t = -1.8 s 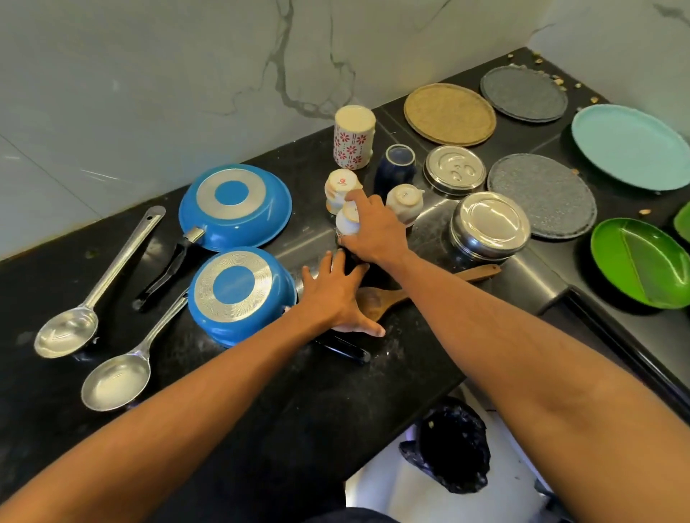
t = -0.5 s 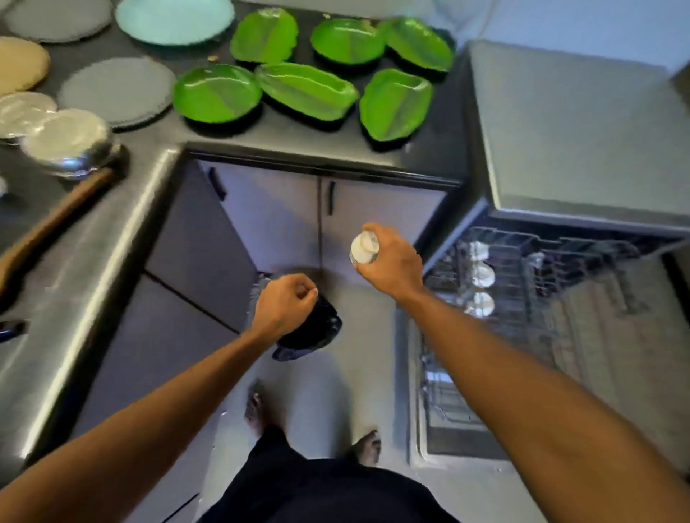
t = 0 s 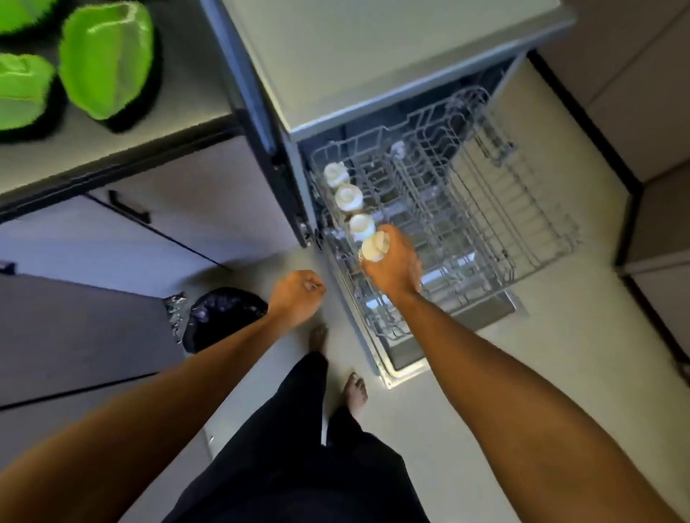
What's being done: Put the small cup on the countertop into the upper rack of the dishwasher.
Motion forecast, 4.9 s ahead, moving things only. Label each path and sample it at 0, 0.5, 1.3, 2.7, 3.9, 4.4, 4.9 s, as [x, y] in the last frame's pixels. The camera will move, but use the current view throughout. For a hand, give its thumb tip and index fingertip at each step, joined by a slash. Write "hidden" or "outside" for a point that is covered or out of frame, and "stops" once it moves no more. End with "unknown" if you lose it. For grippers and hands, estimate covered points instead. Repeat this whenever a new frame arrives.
small white cup: outside outside outside outside outside outside [9, 272]
left hand: [319, 291]/[322, 296] [356, 235]/[342, 238] [358, 231]/[351, 230] outside outside outside [37, 365]/[38, 359]
right hand: [363, 261]/[379, 230] [371, 265]/[379, 235] [377, 267]/[360, 231] [80, 335]/[68, 336] outside outside [18, 298]/outside

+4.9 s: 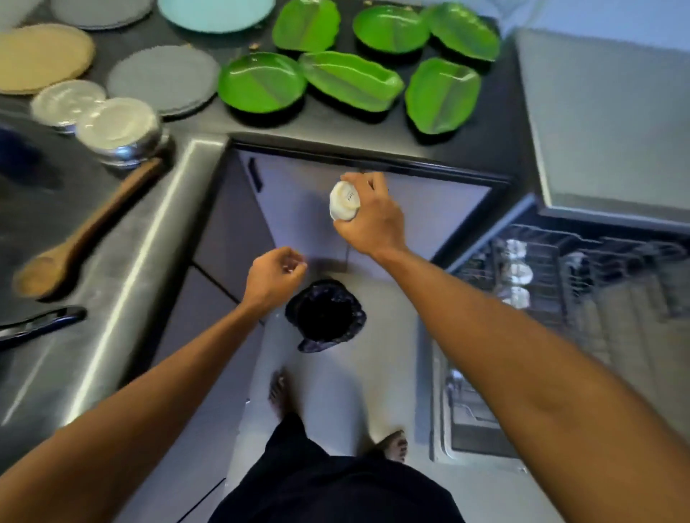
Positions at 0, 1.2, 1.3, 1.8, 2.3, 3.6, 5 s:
small white cup: [344, 201] [581, 265] [571, 258] [540, 259] stops
dark blue cup: [13, 153] [13, 153] [13, 153] [13, 153] [13, 153] [13, 153] [11, 117]
left hand: [302, 268]/[303, 265] [539, 247]/[510, 240] [525, 247]/[508, 246] [514, 256]/[513, 241] [520, 255]/[503, 232] [132, 208]/[114, 205] [69, 219]/[41, 193]
right hand: [337, 220]/[343, 184] [562, 272]/[582, 262] [556, 266]/[573, 256] [528, 270]/[545, 251] [552, 274]/[559, 265] [165, 198]/[174, 194] outside

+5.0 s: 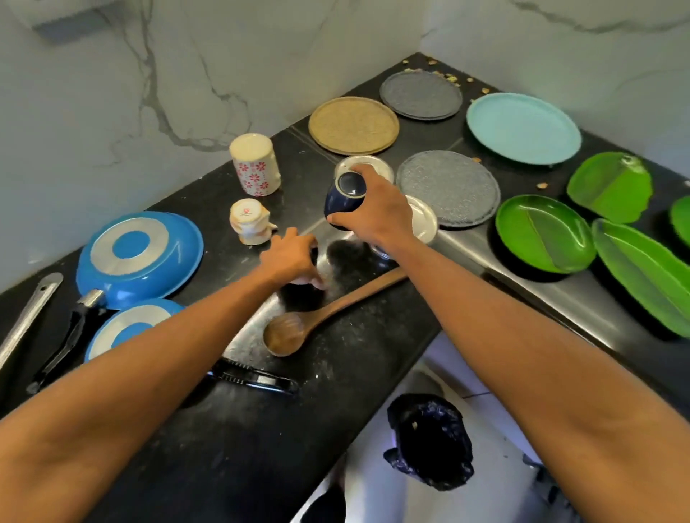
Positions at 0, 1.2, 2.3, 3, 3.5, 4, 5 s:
dark blue cup: [346, 196] outside outside outside outside stops
left hand: [327, 289]/[315, 249] outside outside outside outside outside [289, 307]/[289, 293]
right hand: [330, 217]/[352, 170] outside outside outside outside outside [358, 287]/[350, 280]

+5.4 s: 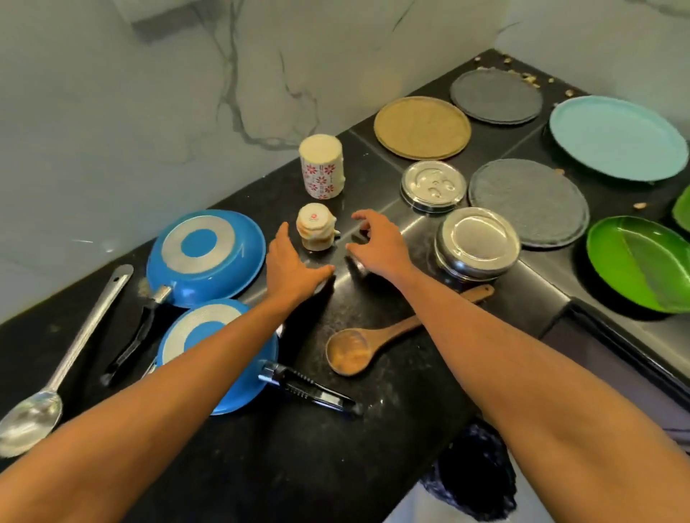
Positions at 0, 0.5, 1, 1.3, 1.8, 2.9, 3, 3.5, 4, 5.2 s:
white and orange cup with red logo: [316, 226] [322, 220] [463, 270] [633, 416] outside outside outside outside outside outside
left hand: [332, 267]/[282, 226] [333, 268]/[288, 230] [358, 272]/[346, 251] [537, 381]/[531, 374] outside outside outside outside outside [415, 269]/[402, 267]
right hand: [346, 249]/[353, 219] [307, 243]/[320, 206] [437, 294]/[470, 251] [596, 442]/[645, 402] outside outside outside outside outside [475, 267]/[469, 261]

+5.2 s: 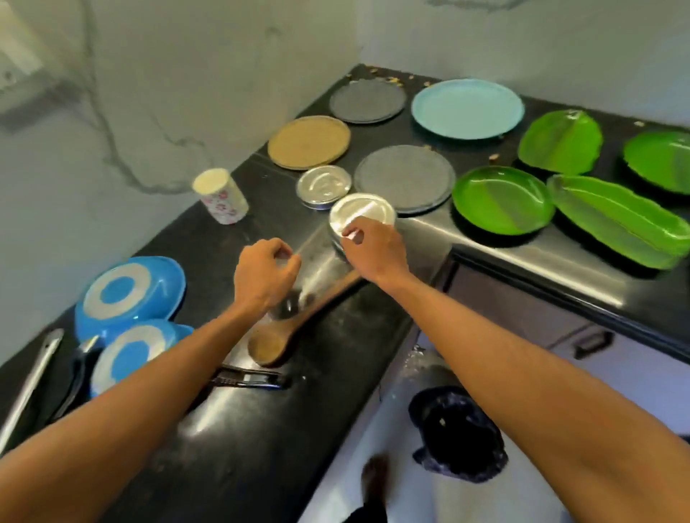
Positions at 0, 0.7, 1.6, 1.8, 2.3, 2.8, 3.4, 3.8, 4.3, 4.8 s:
cream mug with red flowers: [220, 195] [210, 189] [359, 187] [497, 247] outside outside outside outside outside outside
left hand: [298, 255]/[291, 258] [262, 273]/[224, 238] [299, 247]/[299, 246] [412, 297]/[400, 297] outside outside outside outside outside outside
right hand: [346, 239]/[343, 236] [200, 213]/[227, 171] [340, 215]/[372, 163] [463, 273]/[510, 222] outside outside outside outside outside outside

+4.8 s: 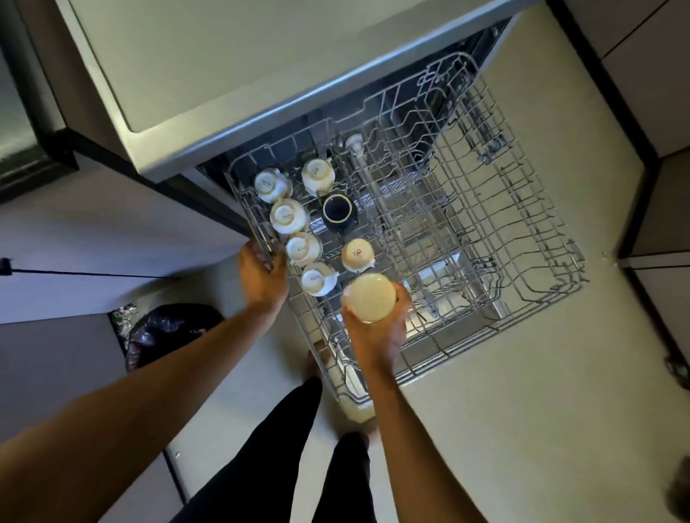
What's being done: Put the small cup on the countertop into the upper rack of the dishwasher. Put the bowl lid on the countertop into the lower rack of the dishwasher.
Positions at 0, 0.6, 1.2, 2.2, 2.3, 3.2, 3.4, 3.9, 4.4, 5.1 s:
cream mug with red flowers: [370, 299] [333, 311] stops
large round steel bowl: outside outside outside outside outside outside outside outside outside [324, 347]
left hand: [282, 244]/[267, 247] [295, 269]/[275, 259] [295, 271]/[279, 261] [196, 343]/[202, 336] [149, 383]/[160, 375] outside outside outside outside [225, 440]/[230, 425]
right hand: [341, 307]/[393, 283] [322, 335]/[344, 288] [335, 336]/[340, 280] [335, 343]/[331, 331] [299, 356]/[294, 343] outside outside outside outside [283, 406]/[333, 326]

